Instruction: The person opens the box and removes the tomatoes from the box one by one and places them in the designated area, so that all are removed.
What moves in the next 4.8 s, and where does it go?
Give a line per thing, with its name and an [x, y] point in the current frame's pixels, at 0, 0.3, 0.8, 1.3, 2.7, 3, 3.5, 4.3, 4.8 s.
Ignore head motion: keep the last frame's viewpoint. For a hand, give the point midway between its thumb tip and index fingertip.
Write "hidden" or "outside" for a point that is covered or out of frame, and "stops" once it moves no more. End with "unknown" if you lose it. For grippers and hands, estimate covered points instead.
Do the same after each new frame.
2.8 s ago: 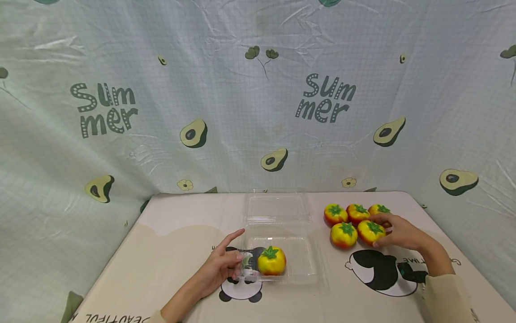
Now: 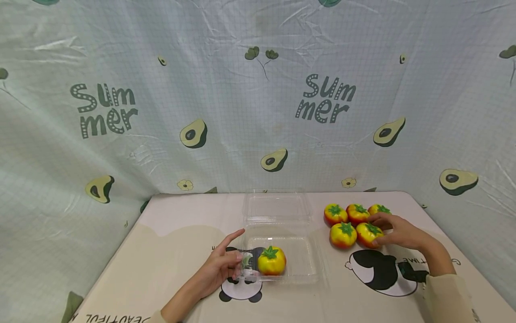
right hand: [366, 233] [366, 230] [367, 227] [367, 221] [351, 213] [348, 212] [339, 214] [320, 222] [303, 232]

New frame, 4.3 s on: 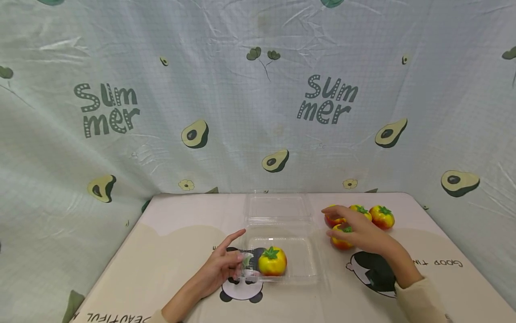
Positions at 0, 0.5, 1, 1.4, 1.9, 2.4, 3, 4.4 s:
right hand: [321, 223] [304, 233] [286, 242] [277, 248] [274, 252] [270, 256] [270, 261] [268, 263]

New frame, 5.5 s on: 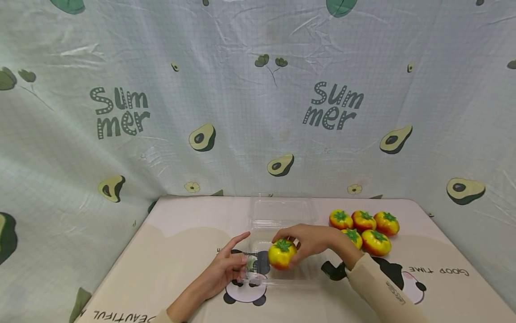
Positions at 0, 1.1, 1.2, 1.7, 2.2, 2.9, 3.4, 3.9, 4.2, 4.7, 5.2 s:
yellow-red tomato with green stem: [282, 255] [303, 247] [304, 247] [312, 242] [318, 238] [327, 234] [332, 232] [340, 227] [345, 225] [351, 223] [356, 222]
right hand: [278, 256] [298, 247] [300, 247] [308, 242] [314, 238] [323, 233] [327, 232] [335, 227] [339, 224] [347, 221] [349, 220]

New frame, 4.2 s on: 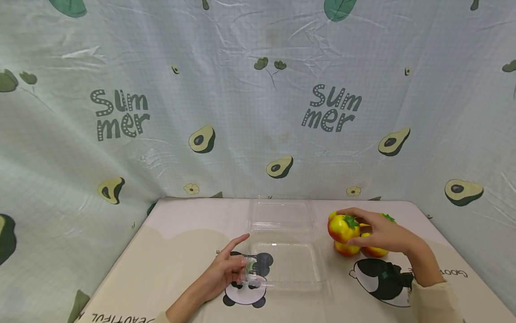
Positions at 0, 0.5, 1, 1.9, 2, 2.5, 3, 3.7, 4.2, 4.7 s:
yellow-red tomato with green stem: [343, 229] [350, 227] [355, 227] [369, 224] [372, 225] [386, 226] [397, 229] [403, 238] [402, 241] [402, 244]
right hand: [338, 228] [346, 225] [348, 224] [364, 222] [366, 222] [379, 223] [391, 227] [398, 234] [398, 238] [397, 240]

